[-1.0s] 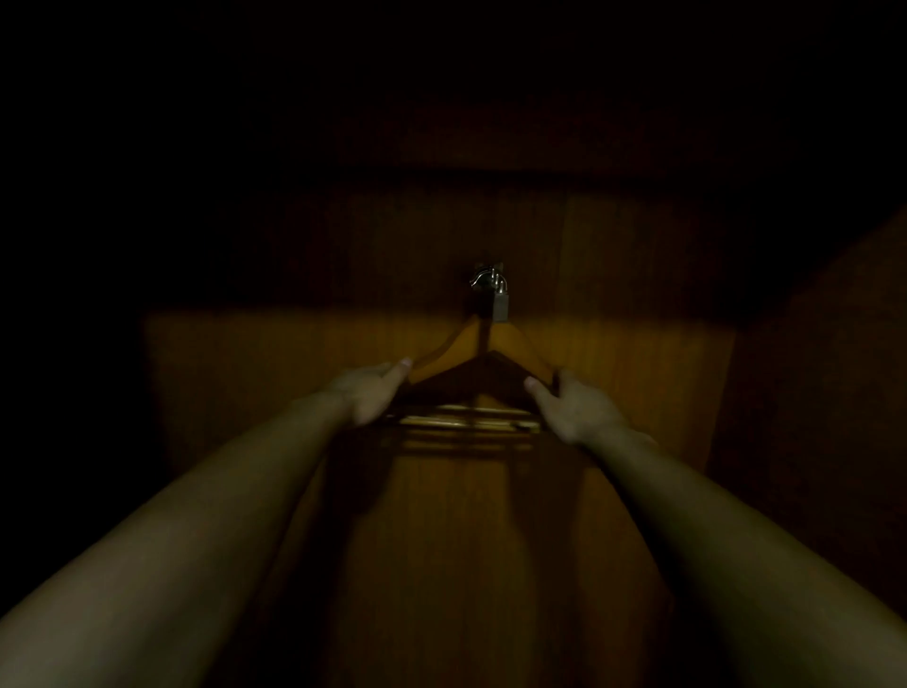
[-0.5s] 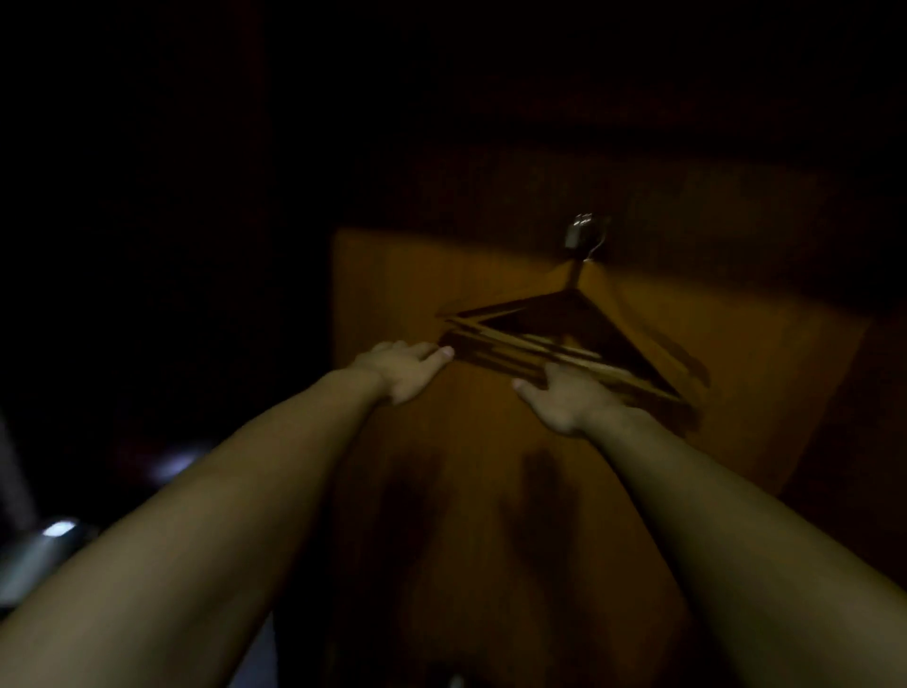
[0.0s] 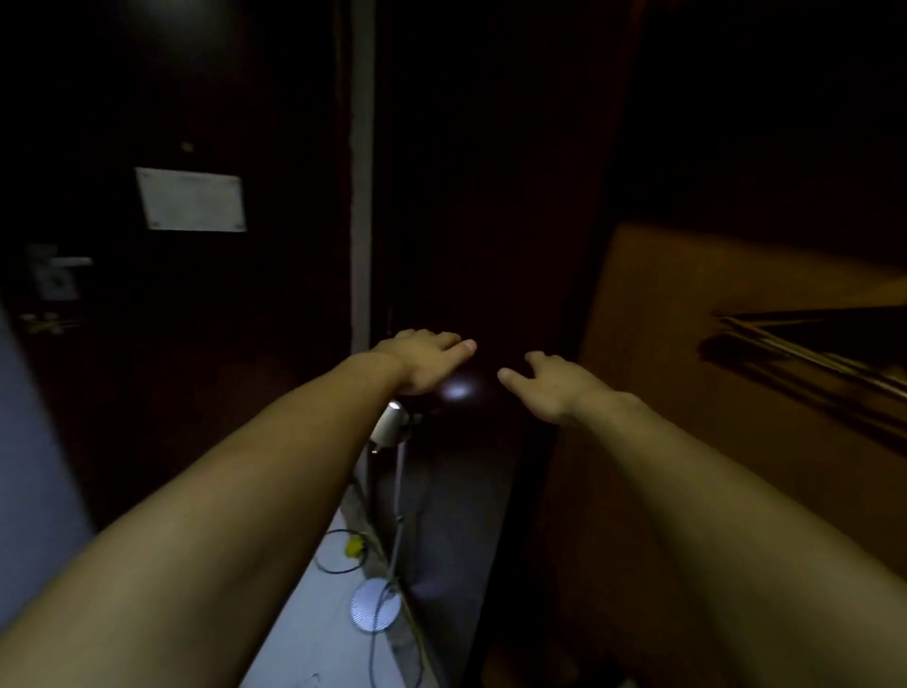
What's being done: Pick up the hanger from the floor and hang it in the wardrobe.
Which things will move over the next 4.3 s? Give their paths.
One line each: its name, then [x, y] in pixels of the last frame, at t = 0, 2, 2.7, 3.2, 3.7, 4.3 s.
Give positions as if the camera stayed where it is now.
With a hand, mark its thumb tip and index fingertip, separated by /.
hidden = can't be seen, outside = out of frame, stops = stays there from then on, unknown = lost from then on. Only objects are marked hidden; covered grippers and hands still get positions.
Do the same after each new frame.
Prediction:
left hand: [471, 343]/[455, 334] [176, 644]/[172, 655] outside outside outside outside
right hand: [501, 368]/[528, 354] [249, 655]/[265, 657] outside outside outside outside

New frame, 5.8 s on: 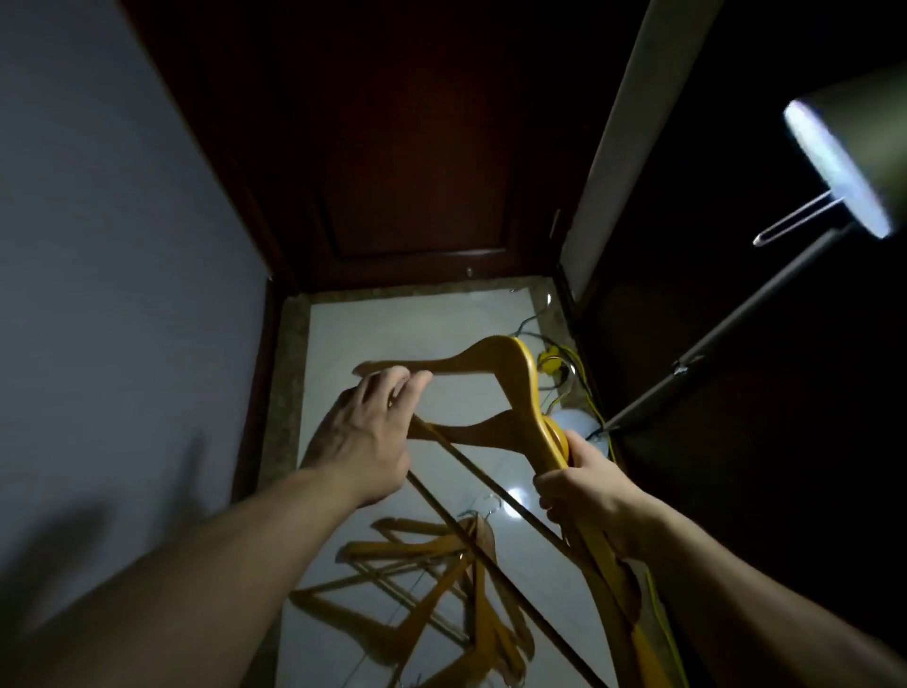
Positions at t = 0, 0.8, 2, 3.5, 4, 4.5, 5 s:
light wooden hanger: [503, 390] outside hidden hidden hidden hidden hidden

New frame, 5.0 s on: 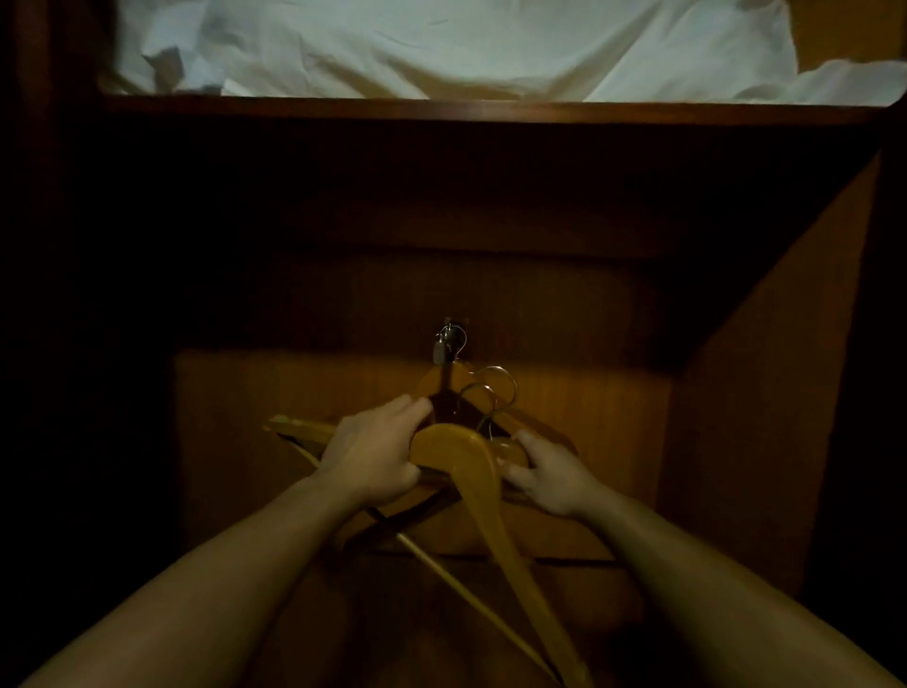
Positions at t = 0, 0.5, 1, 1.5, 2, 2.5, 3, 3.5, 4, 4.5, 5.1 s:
light wooden hanger: [451, 482] [428, 469] [427, 451] [426, 460] [451, 411] [448, 402] [433, 411] [430, 416] [468, 444] hidden hidden
wide-shouldered wooden hanger: [499, 475] [485, 400] [463, 390] [442, 402] hidden hidden hidden hidden hidden hidden hidden
left hand: [445, 455]/[440, 428] [410, 456]/[408, 459] [406, 444]/[405, 444] [405, 449]/[406, 449] [439, 406]/[439, 405] [436, 402]/[437, 399] [434, 418]/[409, 393] [414, 424]/[369, 401] [227, 563]/[140, 535] unknown
right hand: [485, 459]/[498, 459] [479, 364]/[494, 369] [460, 355]/[475, 362] [454, 371]/[473, 377] [483, 372]/[474, 404] [469, 364]/[479, 398] [449, 390]/[478, 418] [451, 418]/[485, 435] [243, 557]/[289, 530] unknown

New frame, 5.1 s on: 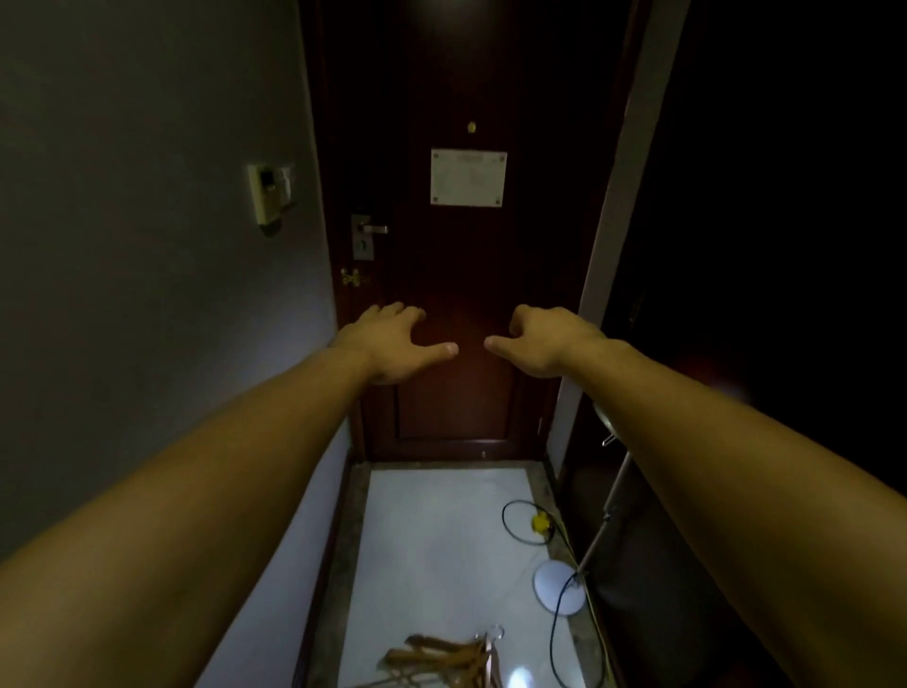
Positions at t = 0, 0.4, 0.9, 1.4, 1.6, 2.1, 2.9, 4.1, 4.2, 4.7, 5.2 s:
orange wooden hanger: hidden outside outside outside outside outside outside [453, 588] [464, 569] [498, 480] [560, 421]
orange wooden hanger: hidden outside outside outside outside outside outside [502, 612] [510, 591] [557, 498] [621, 426]
left hand: [457, 346]/[417, 308] [443, 435]/[412, 405] [444, 506]/[411, 494] [456, 585]/[438, 578] [448, 647]/[430, 639] outside outside [476, 591]/[455, 591] [487, 571]/[467, 573] [525, 464]/[506, 480] [588, 397]/[584, 423]
right hand: [486, 336]/[515, 324] [467, 438]/[488, 432] [473, 515]/[496, 524] [487, 614]/[496, 621] [479, 659]/[487, 673] outside outside [496, 628]/[499, 627] [501, 606]/[505, 607] [555, 518]/[557, 516] [611, 452]/[615, 438]

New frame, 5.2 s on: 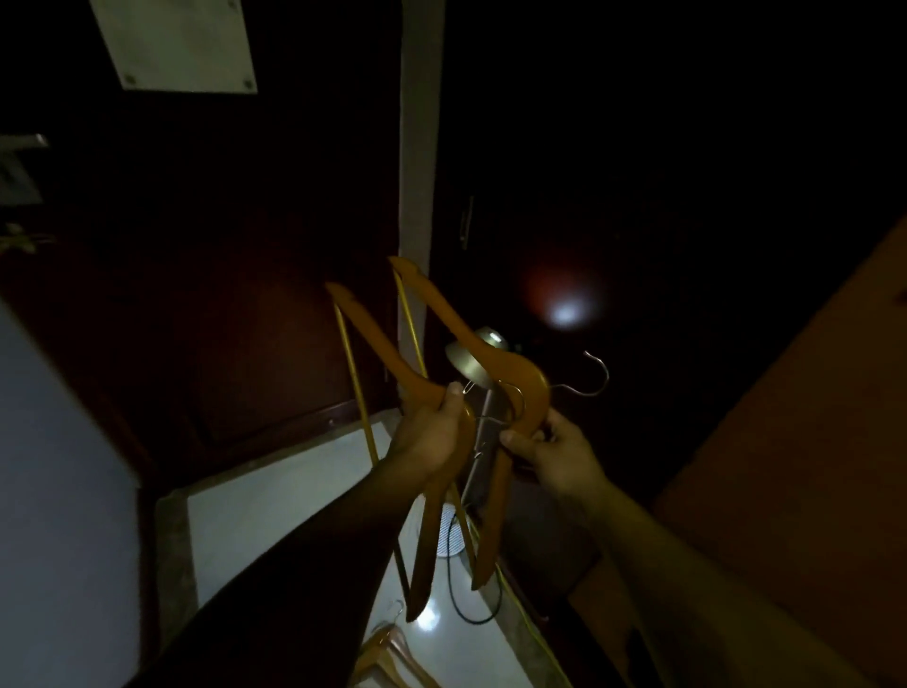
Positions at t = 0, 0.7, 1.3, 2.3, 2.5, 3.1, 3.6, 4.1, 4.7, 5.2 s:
orange wooden hanger: [425, 418] [844, 358] outside outside outside outside outside outside outside outside
orange wooden hanger: [503, 397] outside hidden outside outside outside outside hidden hidden hidden
left hand: [458, 375]/[457, 407] outside/[842, 318] outside outside outside outside outside outside outside outside
right hand: [502, 441]/[503, 419] outside unknown

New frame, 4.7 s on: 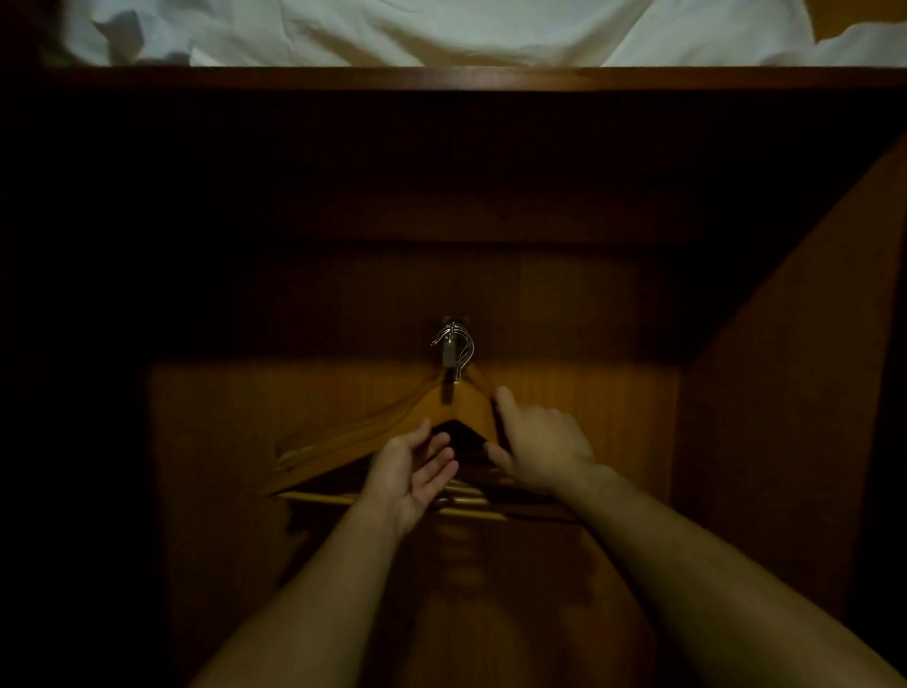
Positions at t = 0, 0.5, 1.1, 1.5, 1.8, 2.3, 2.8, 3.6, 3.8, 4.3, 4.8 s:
left hand: [433, 428]/[437, 426] [427, 433]/[437, 436] [400, 456]/[384, 473] [359, 511]/[337, 511] [254, 595]/[221, 584] unknown
right hand: [481, 437]/[494, 403] [480, 441]/[492, 405] [495, 455]/[507, 419] [452, 498]/[460, 462] [332, 569]/[343, 519] outside unknown

